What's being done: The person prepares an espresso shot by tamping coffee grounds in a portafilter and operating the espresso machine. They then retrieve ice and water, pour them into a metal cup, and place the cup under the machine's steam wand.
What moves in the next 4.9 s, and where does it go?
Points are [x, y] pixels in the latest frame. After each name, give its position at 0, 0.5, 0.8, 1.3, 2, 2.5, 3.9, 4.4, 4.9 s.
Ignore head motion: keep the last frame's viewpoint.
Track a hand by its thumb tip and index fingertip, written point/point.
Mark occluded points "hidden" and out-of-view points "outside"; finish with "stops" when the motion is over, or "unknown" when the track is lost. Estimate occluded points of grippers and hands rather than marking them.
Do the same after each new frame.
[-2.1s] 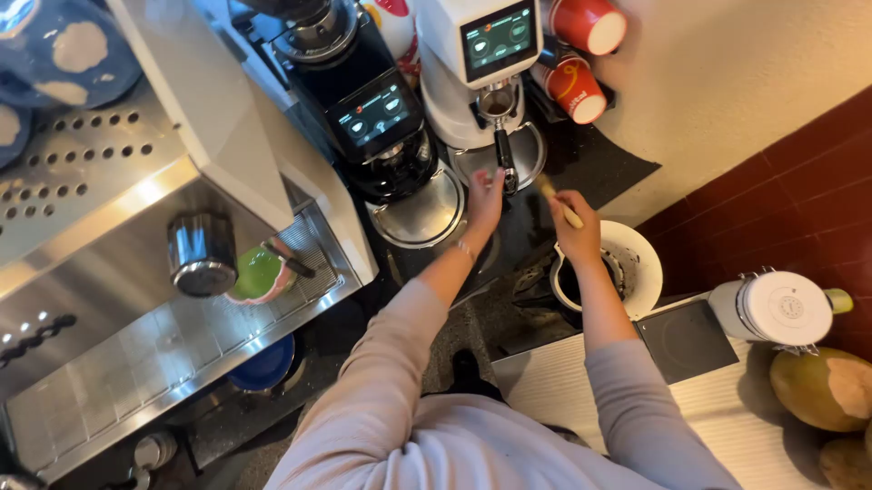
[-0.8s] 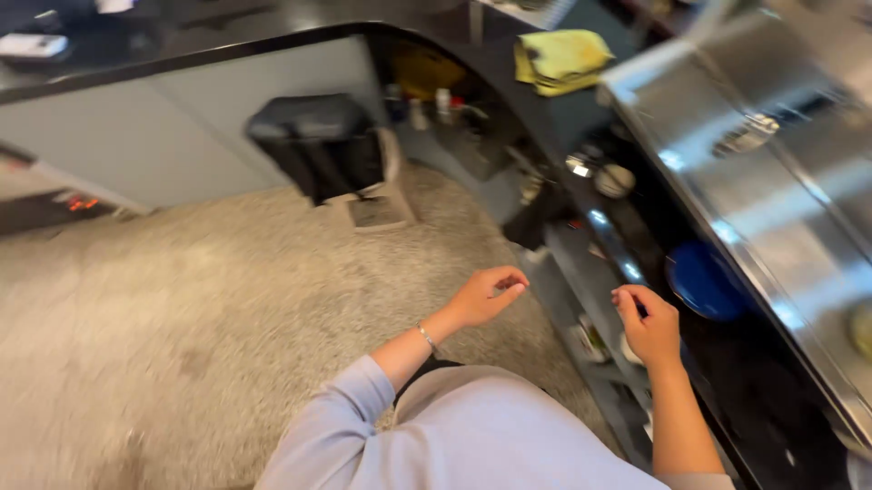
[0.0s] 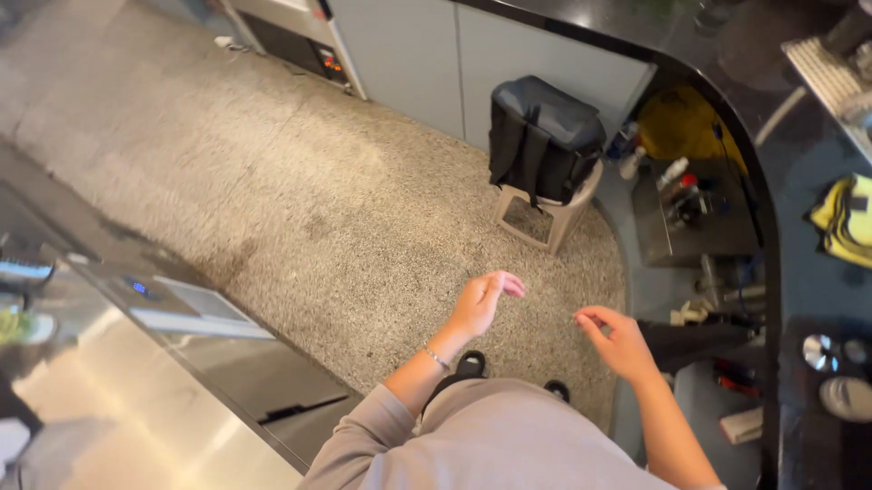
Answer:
left hand: [504, 276]/[518, 299] [585, 325]/[587, 298] [593, 325]/[598, 302] [550, 300]/[563, 284] [669, 424]/[679, 425] outside unknown
right hand: [583, 322]/[580, 316] [659, 342]/[647, 338] [672, 349]/[658, 345] [643, 346]/[632, 340] outside outside outside outside outside

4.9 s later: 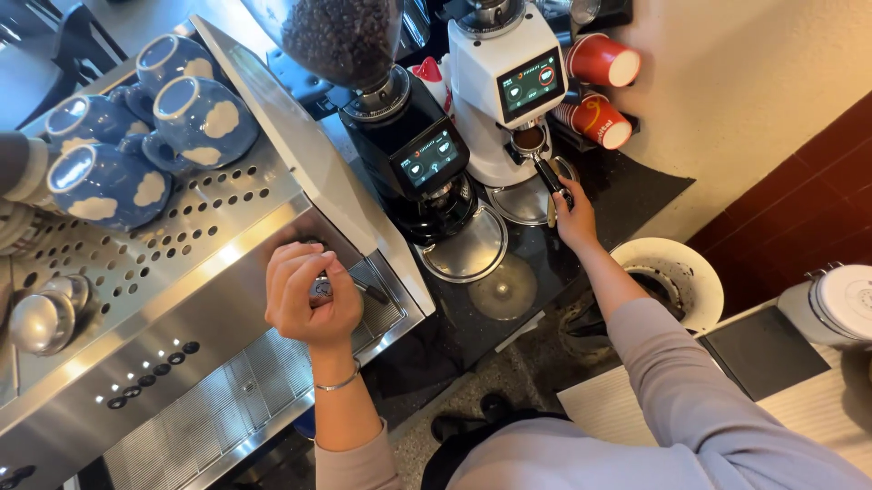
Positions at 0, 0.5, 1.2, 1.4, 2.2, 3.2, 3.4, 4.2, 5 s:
black-handled portafilter: [541, 163] [545, 158] [547, 157] [545, 158] [534, 165] [383, 322] [317, 397] outside outside
left hand: [330, 255]/[326, 254] [334, 250]/[329, 249] [334, 245]/[325, 251] [335, 246]/[326, 249] [348, 357]/[321, 349] [453, 334]/[449, 334] [418, 399]/[420, 394] outside outside
right hand: [555, 195]/[560, 177] [553, 192]/[558, 175] [552, 196]/[557, 181] [550, 200]/[556, 186] [541, 181]/[531, 187] [508, 321]/[502, 330] [528, 270]/[497, 297] [281, 475]/outside outside

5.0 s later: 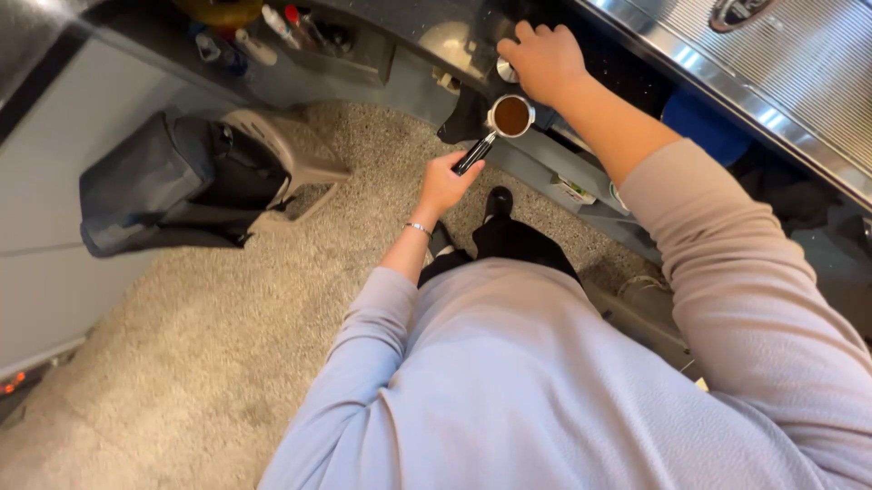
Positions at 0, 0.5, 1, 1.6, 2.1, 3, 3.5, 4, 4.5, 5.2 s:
black-handled portafilter: [493, 135] [499, 141] [502, 133] [507, 126] [507, 124] [506, 123] [504, 128] [507, 133] stops
metal tamper with black handle: [510, 65] [517, 64] [538, 105] [534, 112] [534, 114] [536, 112] [530, 109] [534, 110] stops
left hand: [482, 163]/[474, 162] [492, 166]/[479, 166] [493, 159]/[481, 160] [493, 152]/[481, 154] [496, 146]/[485, 147] [498, 144]/[480, 146] [497, 154]/[480, 157] [500, 155]/[482, 156] [501, 156]/[482, 157] [507, 157]/[486, 161]
right hand: [526, 71]/[508, 48] [525, 82]/[530, 56] [539, 129]/[540, 94] [537, 132]/[538, 98] [538, 130]/[540, 102] [537, 127]/[543, 103] [532, 103]/[556, 80] [549, 120]/[536, 91] stops

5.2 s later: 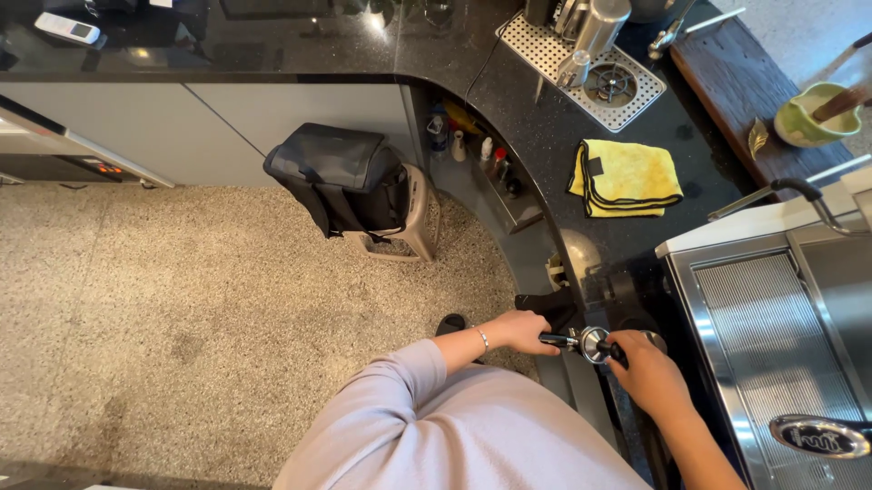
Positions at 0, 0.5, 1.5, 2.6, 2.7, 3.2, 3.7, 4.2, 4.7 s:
black-handled portafilter: [572, 342] [578, 340] [567, 347] [537, 305] [541, 307] [615, 417] [792, 461] [784, 429] outside
metal tamper with black handle: [602, 347] [599, 345] [599, 351] [618, 304] stops
left hand: [557, 354]/[540, 343] [595, 354]/[547, 351] [585, 356]/[546, 346] [541, 320]/[545, 296] [536, 318]/[538, 294] [667, 415]/[715, 379] outside/[809, 443] outside/[847, 476] outside
right hand: [607, 358]/[612, 335] [598, 357]/[610, 338] [609, 367]/[614, 342] [572, 310]/[589, 272] [581, 335]/[618, 285] [598, 385]/[602, 373] [842, 486]/[814, 464] outside/[871, 485] outside

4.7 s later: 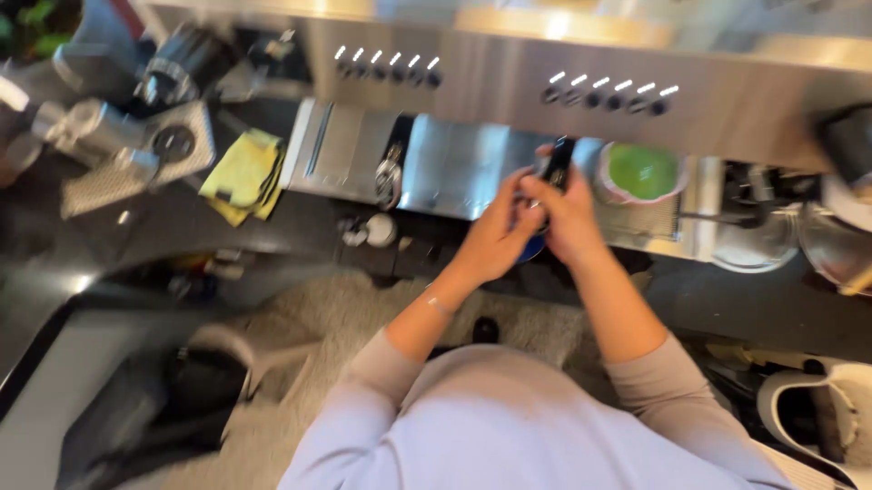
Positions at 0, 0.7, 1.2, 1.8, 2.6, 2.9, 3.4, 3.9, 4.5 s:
small metal cup with handle: hidden hidden hidden [135, 175] [158, 251] [212, 305] [447, 304] [598, 267] [560, 156]
left hand: [539, 214]/[529, 173] [390, 280]/[395, 255] [123, 331]/[129, 312] [40, 256]/[43, 248] [131, 272]/[98, 213] [210, 325]/[212, 284] [420, 331]/[418, 265] [579, 193]/[565, 125] [589, 297]/[597, 231]
right hand: [531, 182]/[543, 155] [432, 276]/[406, 282] [197, 265]/[197, 266] [117, 177]/[120, 152] [209, 229]/[191, 244] [234, 291]/[234, 299] [453, 334]/[450, 335] [596, 297]/[582, 302] [563, 202]/[575, 185]

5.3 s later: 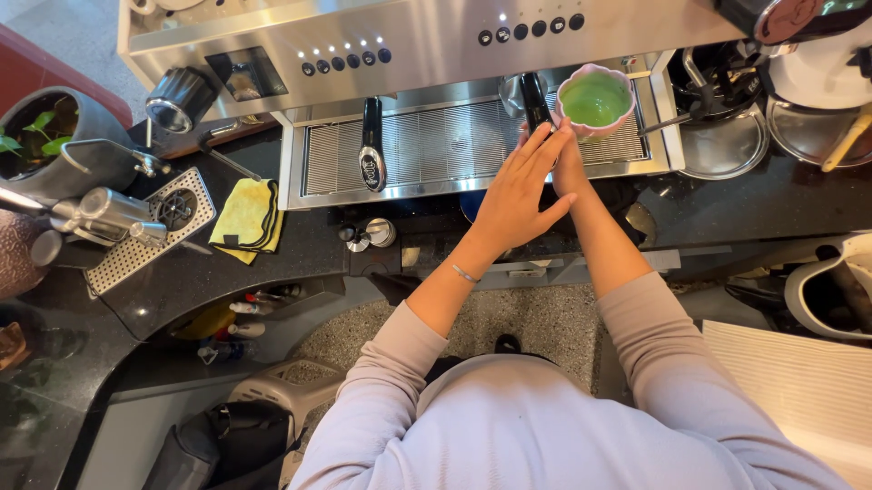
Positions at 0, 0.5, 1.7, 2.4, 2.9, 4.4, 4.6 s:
small metal cup with handle: [518, 95] [516, 92] [517, 95] [518, 111] [516, 120] [537, 93] [537, 93]
left hand: [573, 196]/[565, 129] [571, 195]/[563, 128] [571, 196]/[564, 131] [571, 196]/[571, 129] [572, 195]/[569, 128] [547, 266]/[553, 230] [581, 391]/[613, 349]
right hand: [572, 117]/[528, 125] [570, 111]/[524, 122] [572, 110]/[526, 123] [568, 117]/[527, 130] [555, 149]/[529, 156] [591, 264]/[589, 265] [676, 376]/[644, 339]

